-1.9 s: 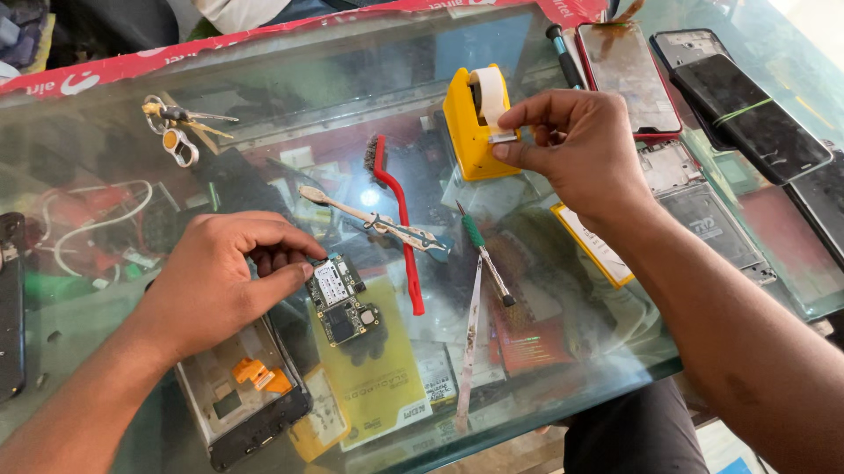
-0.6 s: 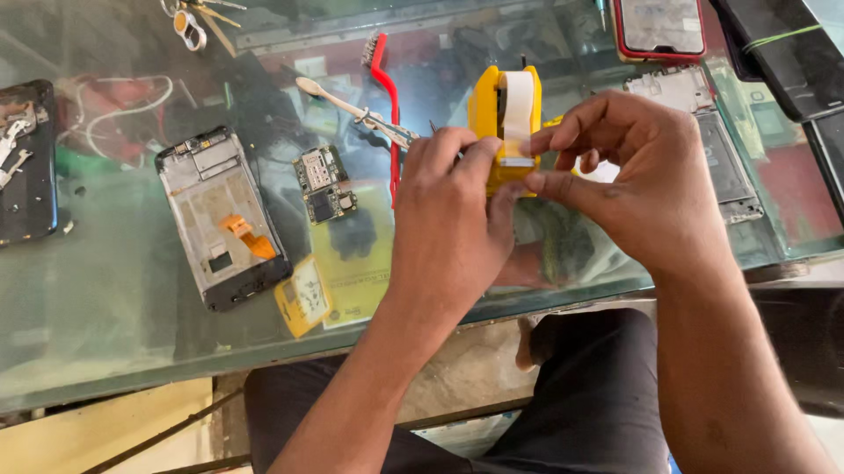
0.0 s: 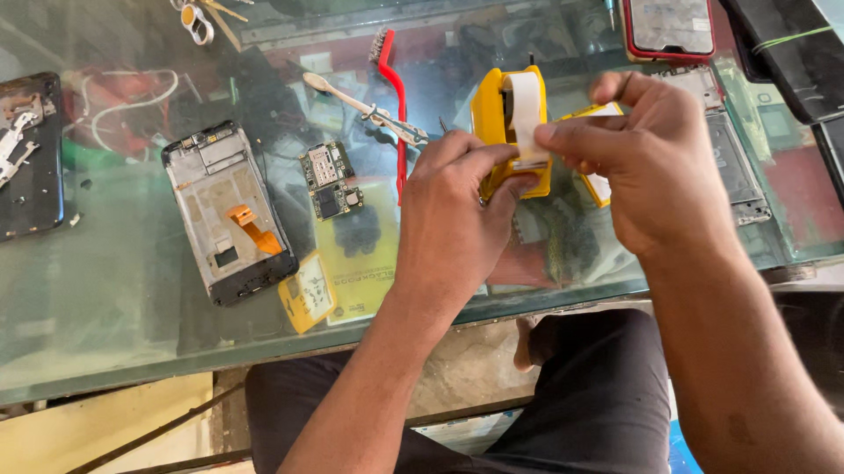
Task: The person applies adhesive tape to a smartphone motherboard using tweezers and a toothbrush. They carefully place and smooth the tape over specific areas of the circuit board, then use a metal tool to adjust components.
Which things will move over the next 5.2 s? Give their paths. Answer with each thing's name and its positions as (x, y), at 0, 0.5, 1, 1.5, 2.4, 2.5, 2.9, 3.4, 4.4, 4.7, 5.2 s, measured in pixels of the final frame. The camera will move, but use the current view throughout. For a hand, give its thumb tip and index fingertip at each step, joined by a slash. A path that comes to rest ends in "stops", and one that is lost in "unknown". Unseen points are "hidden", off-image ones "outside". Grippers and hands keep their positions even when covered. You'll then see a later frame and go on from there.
yellow tape dispenser: (513, 129) (509, 121) (506, 117) (508, 117) (506, 119) (505, 118) (497, 111) (502, 85) (564, 40) stops
smartphone motherboard: (330, 180) (330, 180) (330, 180) (330, 180) (330, 180) (330, 180) (330, 180) (330, 180) (330, 180) (327, 174) (310, 156)
small piece of white tape: hidden (524, 163) (522, 171) (523, 171) (513, 175) (512, 174) (521, 178) (550, 166) (582, 182) (387, 78) (391, 104)
left hand: (527, 184)/(515, 153) (514, 177)/(507, 145) (506, 172)/(504, 137) (499, 179)/(507, 134) (492, 179)/(502, 138) (494, 178)/(503, 137) (505, 172)/(503, 131) (500, 137)/(504, 103) (322, 143)/(328, 114) (346, 179)/(325, 135) (348, 201)/(327, 132)
right hand: (549, 130)/(590, 89) (553, 154)/(607, 117) (545, 163)/(603, 128) (542, 168)/(593, 138) (526, 168)/(589, 138) (527, 167)/(588, 139) (535, 179)/(596, 155) (563, 165)/(635, 168) (590, 191)/(644, 168) (421, 87)/(445, 41) (417, 111)/(436, 57)

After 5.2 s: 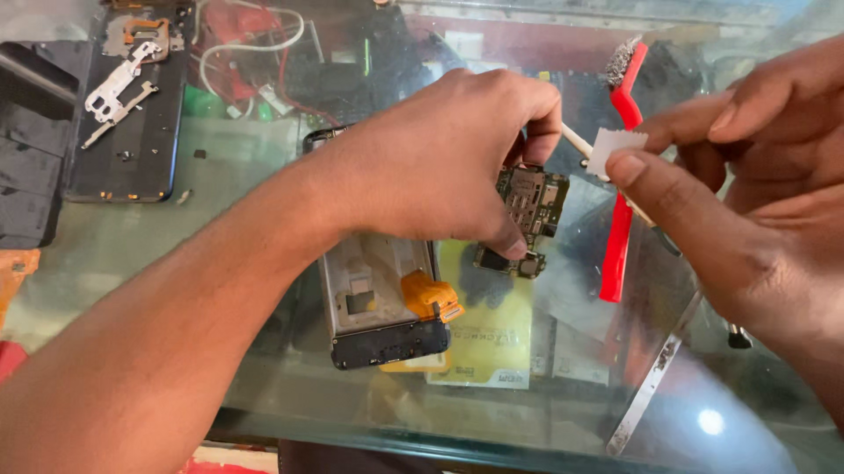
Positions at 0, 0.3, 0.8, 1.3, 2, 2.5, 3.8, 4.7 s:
smartphone motherboard: (526, 220) (525, 202) (525, 200) (518, 197) (535, 203) (535, 204) (538, 205) (543, 208)
small piece of white tape: (615, 153) (603, 156) (596, 154) (572, 159) (558, 174) stops
left hand: (511, 257)/(510, 163) (515, 234)/(527, 156) (506, 206)/(524, 157) (502, 198)/(520, 155) (525, 198)/(539, 157) (525, 198)/(542, 158) (532, 183)/(540, 159) (547, 177)/(545, 163)
right hand: (649, 171)/(729, 117) (632, 168)/(715, 113) (624, 155)/(697, 101) (598, 166)/(669, 111) (584, 194)/(655, 145) (584, 200)/(657, 146) (579, 193)/(660, 143) (575, 196)/(670, 143)

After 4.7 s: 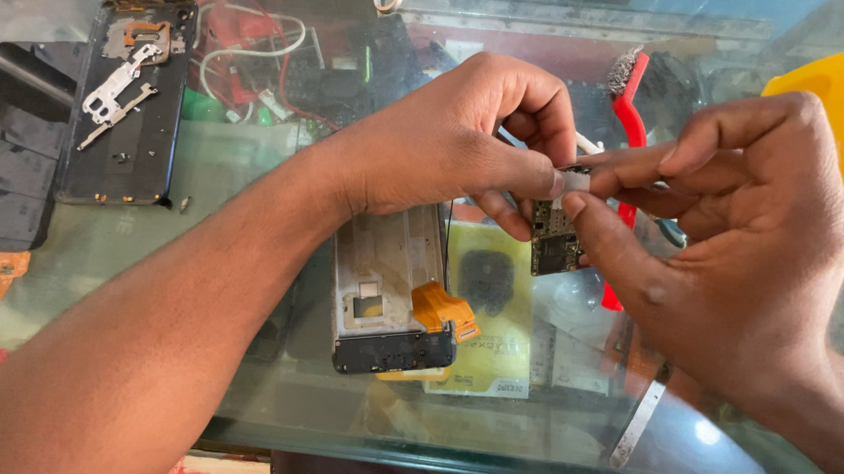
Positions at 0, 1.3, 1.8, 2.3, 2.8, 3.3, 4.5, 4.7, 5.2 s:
smartphone motherboard: (563, 221) (581, 218) (583, 220) (585, 224) (578, 218) (580, 215) (586, 210) (603, 197) (622, 202)
small piece of white tape: (572, 186) (583, 178) (586, 183) (587, 189) (581, 189) (578, 193) (588, 176) (600, 165) hidden
left hand: (561, 187)/(559, 172) (566, 176)/(558, 167) (576, 183)/(564, 170) (578, 190)/(570, 179) (588, 183)/(567, 177) (594, 181)/(565, 175) (580, 157)/(573, 161) (600, 183)/(587, 160) (565, 220)/(555, 201)
right hand: (587, 204)/(682, 157) (613, 196)/(705, 119) (628, 178)/(714, 121) (631, 174)/(709, 133) (636, 184)/(704, 136) (609, 203)/(696, 135) (618, 196)/(706, 132) (617, 196)/(695, 127) (629, 214)/(660, 212)

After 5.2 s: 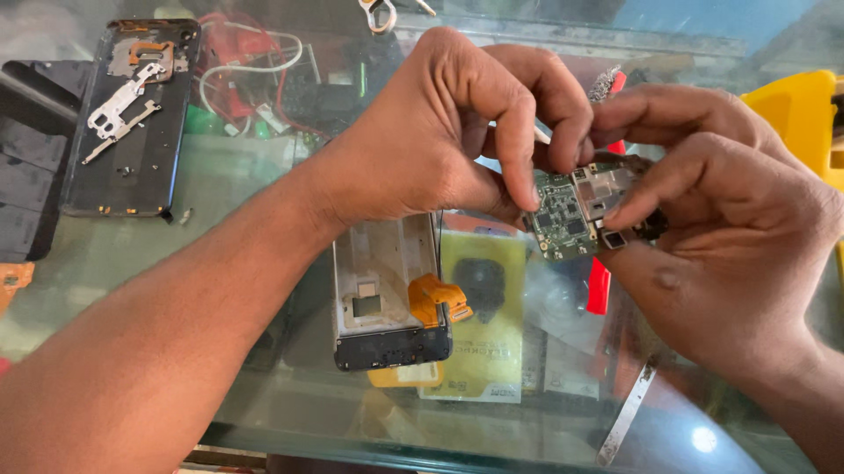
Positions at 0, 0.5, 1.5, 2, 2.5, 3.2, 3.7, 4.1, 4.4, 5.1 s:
smartphone motherboard: (587, 208) (587, 207) (613, 149) (607, 143) (601, 146) (532, 188) (528, 196) (536, 196) (539, 186) (543, 182)
small piece of white tape: hidden hidden (602, 127) (601, 119) (598, 124) (544, 154) (530, 162) (541, 161) (542, 151) (545, 148)
metal tweezers: (634, 398) (634, 398) (634, 398) (634, 398) (634, 398) (634, 398) (606, 390) (748, 179) (705, 138) (686, 145)
left hand: (533, 226)/(521, 206) (529, 225)/(521, 210) (580, 136)/(557, 119) (585, 120)/(587, 102) (590, 126)/(588, 97) (528, 185)/(550, 131) (537, 204)/(568, 153) (547, 202)/(575, 158) (547, 200)/(556, 98) (551, 193)/(540, 84)
right hand: (596, 221)/(623, 218) (614, 227)/(622, 220) (579, 190)/(648, 154) (569, 186)/(641, 146) (565, 191)/(632, 150) (655, 284)/(620, 260) (636, 369)/(645, 361) (636, 187)/(612, 158) (698, 122)/(708, 102) (653, 131)/(685, 109)

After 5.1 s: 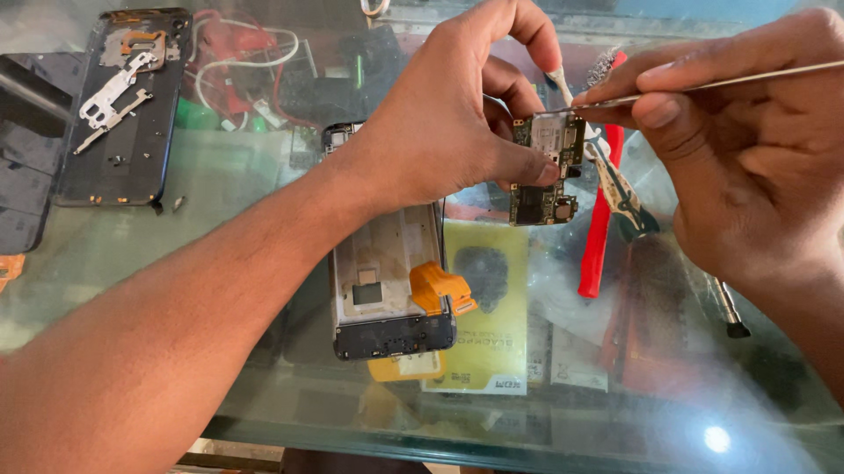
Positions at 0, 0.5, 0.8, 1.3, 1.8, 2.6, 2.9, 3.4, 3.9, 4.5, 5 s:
metal tweezers: (705, 87) (706, 82) (703, 89) (705, 83) (703, 84) (708, 84) (711, 81) (733, 76) (734, 97) (734, 86) (732, 89)
left hand: (554, 180)/(540, 66) (563, 177)/(546, 63) (553, 175)/(539, 68) (551, 172)/(537, 69) (554, 174)/(537, 70) (555, 175)/(538, 72) (550, 177)/(535, 78) (550, 174)/(536, 77) (552, 172)/(542, 79) (561, 175)/(548, 79) (552, 174)/(537, 83)
right hand: (660, 109)/(693, 84) (666, 109)/(691, 89) (660, 115)/(687, 93) (657, 106)/(689, 74) (668, 105)/(691, 87) (679, 111)/(695, 94) (667, 110)/(689, 79) (680, 92)/(692, 65) (653, 106)/(692, 81) (673, 97)/(691, 64) (669, 99)/(696, 67)

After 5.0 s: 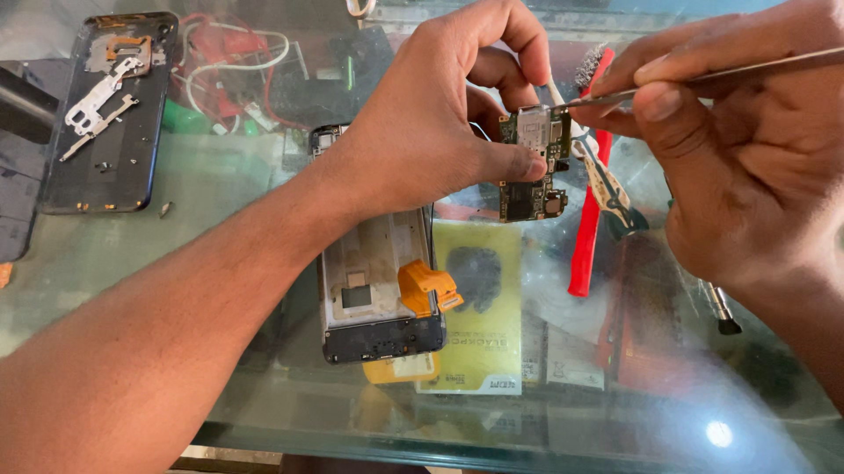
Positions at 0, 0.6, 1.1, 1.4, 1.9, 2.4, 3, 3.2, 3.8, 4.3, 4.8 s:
smartphone motherboard: (534, 165) (534, 165) (535, 164) (534, 163) (534, 163) (535, 163) (534, 164) (534, 164) (534, 163) (536, 163) (556, 164)
small piece of white tape: (533, 128) (533, 128) (532, 127) (531, 126) (531, 125) (533, 125) (531, 126) (532, 126) (533, 125) (534, 126) (553, 125)
metal tweezers: (699, 79) (699, 74) (700, 72) (700, 77) (697, 89) (698, 81) (696, 85) (697, 82) (696, 88) (714, 66) (707, 42)
left hand: (540, 170)/(523, 79) (544, 168)/(528, 81) (540, 171)/(523, 83) (539, 169)/(522, 84) (546, 169)/(530, 80) (549, 167)/(534, 82) (542, 167)/(530, 82) (544, 168)/(528, 81) (541, 167)/(525, 85) (528, 168)/(535, 104) (560, 104)/(576, 106)
right hand: (651, 93)/(678, 60) (657, 92)/(678, 55) (661, 89)/(669, 63) (658, 87)/(668, 63) (644, 104)/(660, 84) (665, 99)/(673, 81) (643, 97)/(661, 75) (649, 105)/(665, 76) (643, 107)/(664, 81) (686, 95)/(682, 97) (616, 85)/(679, 123)

